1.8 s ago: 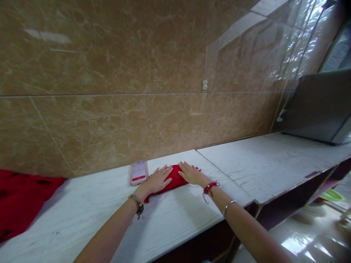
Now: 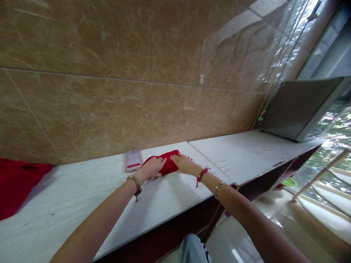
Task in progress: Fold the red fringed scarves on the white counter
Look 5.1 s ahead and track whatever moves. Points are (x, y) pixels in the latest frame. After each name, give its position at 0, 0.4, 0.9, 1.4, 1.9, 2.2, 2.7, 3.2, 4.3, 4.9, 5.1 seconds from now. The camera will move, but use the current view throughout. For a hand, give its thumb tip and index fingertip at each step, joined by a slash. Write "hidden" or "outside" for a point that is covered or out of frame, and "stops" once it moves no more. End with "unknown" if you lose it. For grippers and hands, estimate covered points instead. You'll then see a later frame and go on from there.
long red fringed scarf: (167, 162) (167, 162) (164, 162) (140, 184) (124, 181) (124, 180) (124, 182) (121, 183) (124, 182) (130, 181) (114, 184)
left hand: (162, 173)/(166, 163) (161, 171)/(164, 166) (156, 168)/(159, 163) (126, 180)/(131, 178) (113, 171)/(116, 167) (114, 182)/(117, 172) (107, 189)/(118, 178) (97, 193)/(113, 183) (125, 178)/(125, 168) (126, 185)/(127, 174) (143, 186)/(146, 173)
right hand: (178, 168)/(170, 159) (176, 171)/(169, 159) (175, 164)/(168, 159) (153, 173)/(146, 172) (134, 167)/(130, 166) (135, 172)/(135, 165) (137, 174)/(135, 166) (129, 172)/(134, 172) (162, 157)/(160, 157) (170, 165)/(168, 160) (163, 184)/(156, 171)

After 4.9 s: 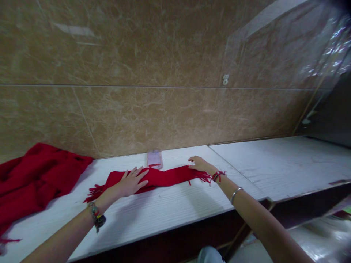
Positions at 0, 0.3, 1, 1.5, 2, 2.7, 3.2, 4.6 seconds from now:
long red fringed scarf: (152, 178) (138, 178) (136, 178) (138, 177) (140, 180) (138, 180) stops
left hand: (148, 181)/(149, 171) (163, 184)/(166, 172) (164, 174)/(169, 170) (171, 186)/(171, 178) (181, 176)/(177, 168) stops
right hand: (189, 167)/(187, 162) (182, 185)/(175, 171) (196, 160)/(193, 161) (206, 164)/(197, 160) (186, 170)/(185, 168) (195, 164)/(192, 162) (190, 166)/(185, 166) (211, 164)/(208, 167)

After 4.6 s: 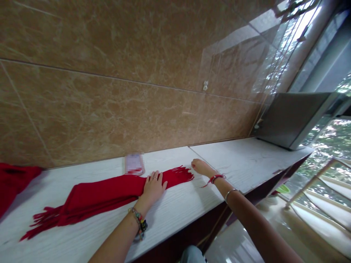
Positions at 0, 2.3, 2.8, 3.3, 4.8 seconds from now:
long red fringed scarf: (111, 194) (131, 188) (129, 185) (125, 191) (98, 199)
left hand: (166, 182)/(162, 174) (49, 222)/(63, 217) (32, 214)/(46, 212) (34, 222)/(52, 219) outside
right hand: (194, 166)/(191, 169) (102, 213)/(92, 196) (105, 201)/(97, 189) (76, 227)/(71, 200) (80, 232)/(80, 204)

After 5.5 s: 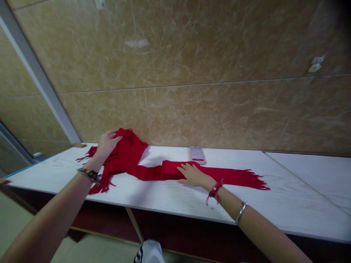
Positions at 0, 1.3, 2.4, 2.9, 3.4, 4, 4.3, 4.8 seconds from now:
long red fringed scarf: (173, 170) (198, 169) (185, 165) (190, 168) (199, 170) (197, 169) (195, 170) (182, 171)
left hand: (123, 136)/(120, 131) (172, 171)/(170, 156) (209, 173)/(210, 163) (220, 180)/(217, 166) unknown
right hand: (179, 181)/(177, 168) (234, 165)/(237, 160) (228, 172)/(221, 166) (241, 168)/(233, 164) (227, 178)/(215, 173) (230, 179)/(217, 173) stops

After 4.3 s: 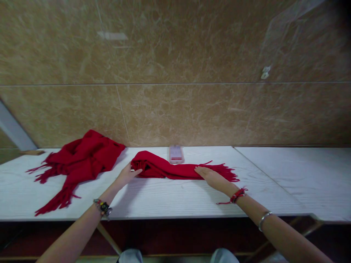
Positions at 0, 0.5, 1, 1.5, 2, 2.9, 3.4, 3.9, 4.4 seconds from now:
long red fringed scarf: (173, 170) (159, 172) (150, 172) (145, 172) (149, 170) (151, 169) stops
left hand: (141, 167)/(139, 162) (113, 165)/(122, 159) unknown
right hand: (205, 175)/(195, 170) (206, 175)/(195, 170) (212, 173)/(201, 169) (230, 168)/(220, 165) (209, 174)/(201, 168) (223, 170)/(215, 167) (232, 167)/(226, 166) (217, 166)/(213, 159) (219, 167)/(223, 166)

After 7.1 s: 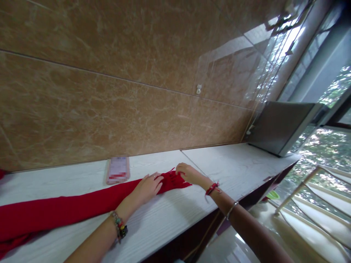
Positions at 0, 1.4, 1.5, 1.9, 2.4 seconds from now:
right hand: (183, 174)/(178, 177) (172, 178)/(168, 181) (180, 176)/(178, 179) (175, 176)/(170, 177) (179, 174)/(174, 175)

